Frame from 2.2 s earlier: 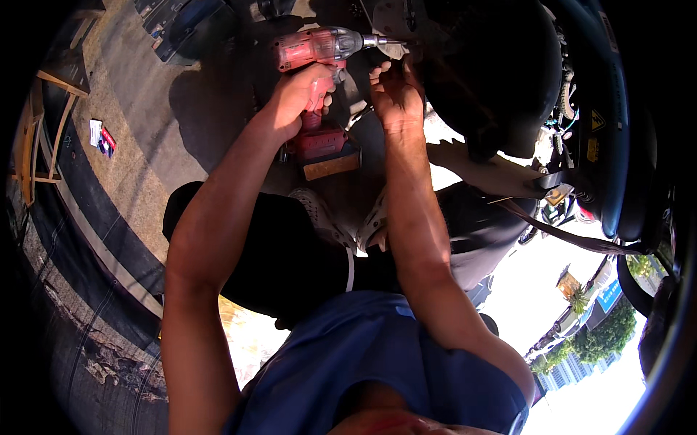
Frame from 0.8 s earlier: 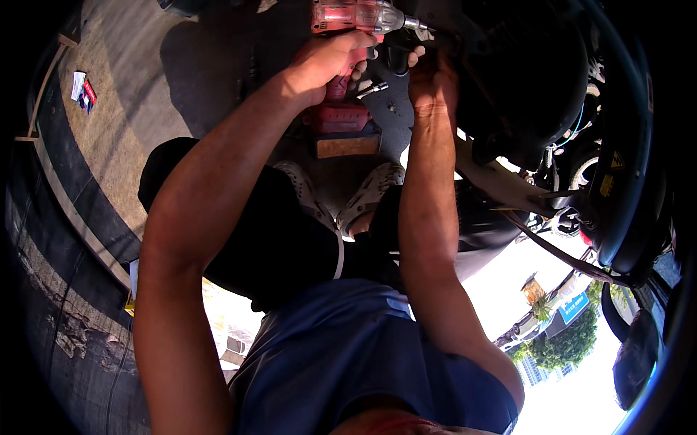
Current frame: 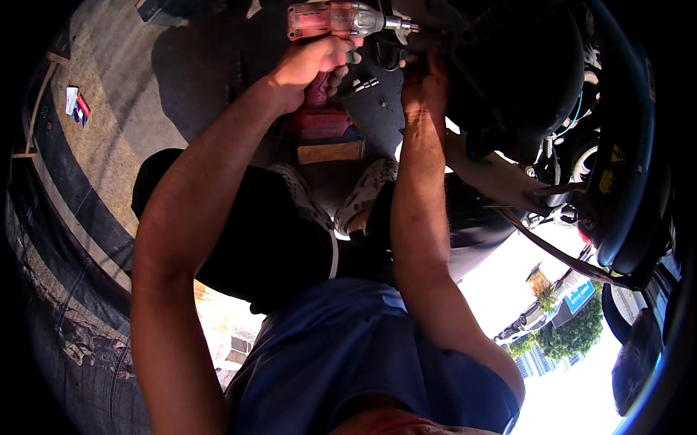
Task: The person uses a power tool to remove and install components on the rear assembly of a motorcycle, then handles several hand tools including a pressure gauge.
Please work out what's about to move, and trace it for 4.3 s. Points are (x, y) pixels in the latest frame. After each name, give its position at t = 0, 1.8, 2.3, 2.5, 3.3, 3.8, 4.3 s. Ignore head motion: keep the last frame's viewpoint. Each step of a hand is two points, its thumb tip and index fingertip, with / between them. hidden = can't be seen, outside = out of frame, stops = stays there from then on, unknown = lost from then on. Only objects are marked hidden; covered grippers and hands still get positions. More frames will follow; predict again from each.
red cordless impact wrench: (330, 35) (335, 38) (333, 39) (332, 35) (297, 37) (307, 31) (296, 29)
long driver bit with silver socket: (402, 25) (407, 28) (404, 28) (404, 26) (380, 5) (405, 0) (419, 6)
left hand: (350, 47)/(355, 57) (361, 48)/(371, 59) (359, 58)/(370, 65) (363, 54)/(371, 61) (319, 39)/(343, 45) (328, 45)/(345, 34) (326, 52)/(345, 58)
right hand: (433, 52)/(430, 44) (435, 50)/(435, 43) (430, 48)/(434, 41) (431, 48)/(432, 42) (373, 73)/(375, 63) (344, 62)/(349, 55) (480, 27)/(484, 19)

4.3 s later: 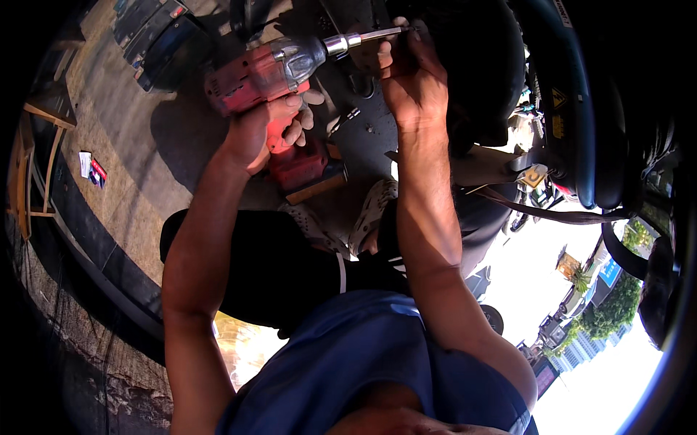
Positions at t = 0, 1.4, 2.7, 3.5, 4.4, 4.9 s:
red cordless impact wrench: (270, 85) (304, 91) (305, 92) (307, 94) (304, 89) (305, 84)
long driver bit with silver socket: (357, 39) (361, 65) (356, 68) (355, 69) (352, 61) (352, 60)
left hand: (296, 98)/(314, 98) (326, 101)/(337, 108) (322, 98)/(335, 111) (321, 101)/(331, 114) (321, 95)/(333, 107) (319, 88)/(329, 101)
right hand: (415, 38)/(417, 29) (385, 76)/(382, 66) (379, 72)/(383, 62) (374, 73)/(376, 64) (373, 61)/(360, 61) (375, 60)/(359, 61)

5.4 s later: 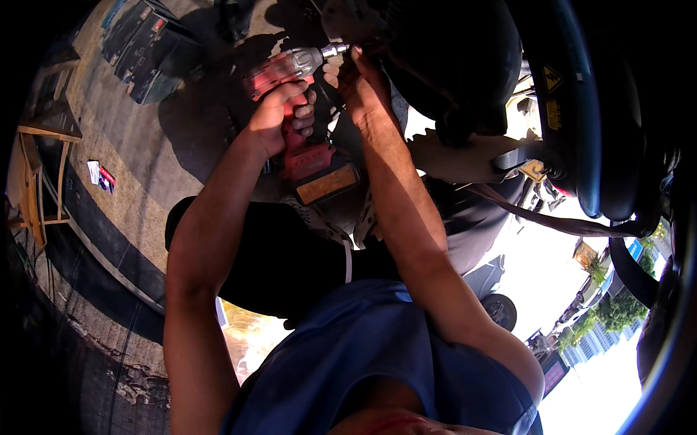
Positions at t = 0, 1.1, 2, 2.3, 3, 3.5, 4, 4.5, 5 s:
red cordless impact wrench: (285, 80) (127, 126) (78, 172) (100, 142) (138, 99) (303, 51) (382, 228) (391, 221) (380, 217)
black plastic swingarm cover: (234, 21) (234, 21) (234, 21) (234, 21) (234, 21) (234, 21) (244, 10) (246, 44) (245, 46)
long driver bit with silver socket: (334, 50) hidden hidden (263, 131) stops
screwdriver bit with ringed metal adapter: hidden (196, 145) (202, 57) (206, 33) (222, 6) (235, 10) (320, 174) (344, 172) (338, 163)
left hand: (301, 86)/(312, 98) (160, 131)/(159, 122) (100, 135)/(94, 128) (127, 120)/(124, 106) (173, 98)/(174, 89) (225, 112)/(243, 81) (237, 6)/outside (248, 46)/(237, 32) (233, 39)/(228, 36)
right hand: (357, 48)/(344, 49) (190, 90)/(178, 68) (230, 119)/(236, 109) (215, 30)/(211, 27) (210, 1)/outside (272, 104)/(273, 79) (360, 236)/(360, 208) (368, 239)/(379, 218) (356, 228)/(360, 211)

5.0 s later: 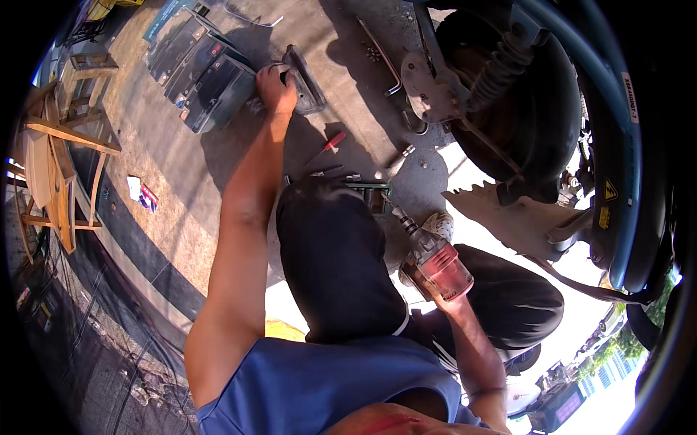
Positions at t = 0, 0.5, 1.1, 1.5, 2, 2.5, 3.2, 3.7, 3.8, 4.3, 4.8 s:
red cordless impact wrench: (439, 268) (453, 278) (468, 301) (482, 295) (470, 300) (477, 300) (471, 290) (467, 278) (466, 281) (463, 288) (468, 285)
black plastic swingarm cover: (301, 82) (305, 78) (318, 72) (317, 78) (409, 72) (426, 71) (412, 69) stops
screwdriver bit with ringed metal adapter: (397, 212) (407, 211) (379, 230) (397, 222) (375, 226) (390, 227) (386, 226) (386, 214) (387, 216) (379, 223) (384, 218)
left hand: (289, 74)/(284, 69) (306, 85)/(281, 92) (320, 83)/(292, 84) (331, 66)/(309, 54) (403, 50)/(378, 40) (422, 44)/(406, 21) (401, 76)/(391, 70) stops
right hand: (417, 277)/(421, 262) (427, 288)/(429, 270) (451, 322)/(456, 288) (460, 318)/(465, 285) (461, 325)/(464, 284) (465, 325)/(470, 287) (458, 315)/(464, 276) (456, 306)/(461, 269) (456, 304)/(462, 269) (454, 312)/(460, 278) (455, 310)/(461, 264)

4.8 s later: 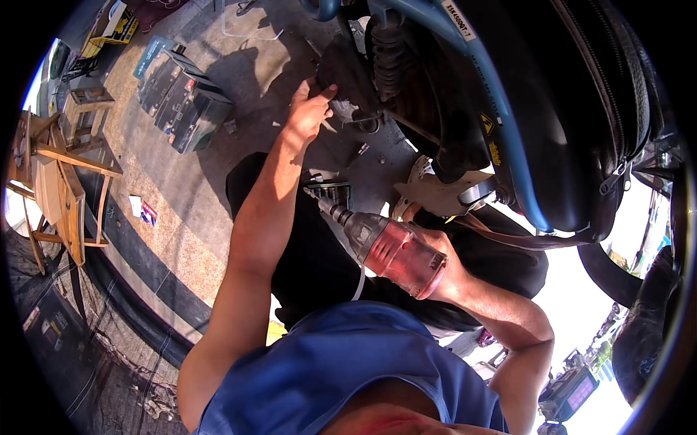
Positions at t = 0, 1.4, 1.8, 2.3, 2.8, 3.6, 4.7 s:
red cordless impact wrench: (396, 253) (416, 199) (403, 193) (390, 191) (400, 130) (383, 88) (375, 82)
screwdriver bit with ringed metal adapter: (323, 203) (338, 133) (327, 134) (332, 132) (348, 101) hidden hidden
small metal screw: hidden (304, 111) (301, 113) (321, 116) hidden hidden hidden
left hand: (334, 85)/(329, 79) (288, 109)/(291, 94) (292, 111)/(297, 99) (312, 110)/(316, 105) (339, 105)/(347, 89) (355, 102)/(340, 76) (359, 104)/(344, 75)
right hand: (387, 278)/(385, 233) (384, 228)/(389, 199) (378, 219)/(381, 202) (368, 210)/(378, 196) (379, 151)/(385, 159) (365, 117)/(387, 139) (363, 117)/(376, 127)

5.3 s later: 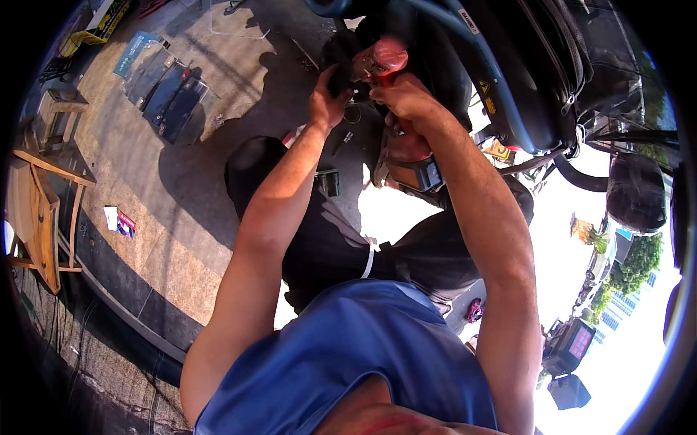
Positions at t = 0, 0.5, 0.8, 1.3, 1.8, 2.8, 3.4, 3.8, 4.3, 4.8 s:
red cordless impact wrench: (384, 67) (407, 100) (405, 101) (388, 141) (404, 164) (410, 150) (400, 166) (391, 155) (385, 62) (377, 56)
screwdriver bit with ringed metal adapter: hidden hidden hidden hidden (345, 115) (334, 96) (335, 114) (334, 106) hidden hidden
small metal screw: hidden hidden hidden hidden hidden (308, 78) (320, 96) (323, 97) hidden hidden
left hand: (350, 91)/(337, 66) (336, 84)/(323, 58) (353, 95)/(358, 76) (336, 135)/(333, 119) (291, 67)/(295, 52) (291, 77)/(307, 78) (313, 87)/(321, 96) (321, 85)/(325, 90) (331, 74)/(336, 56) (334, 75)/(333, 55)
right hand: (373, 94)/(380, 103) (390, 123)/(390, 119) (387, 122)/(388, 113) (373, 168)/(372, 156) (378, 186)/(378, 163) (378, 172)/(373, 157) (374, 190)/(374, 167) (371, 173)/(372, 151) (369, 77)/(373, 93) (363, 71)/(369, 82)

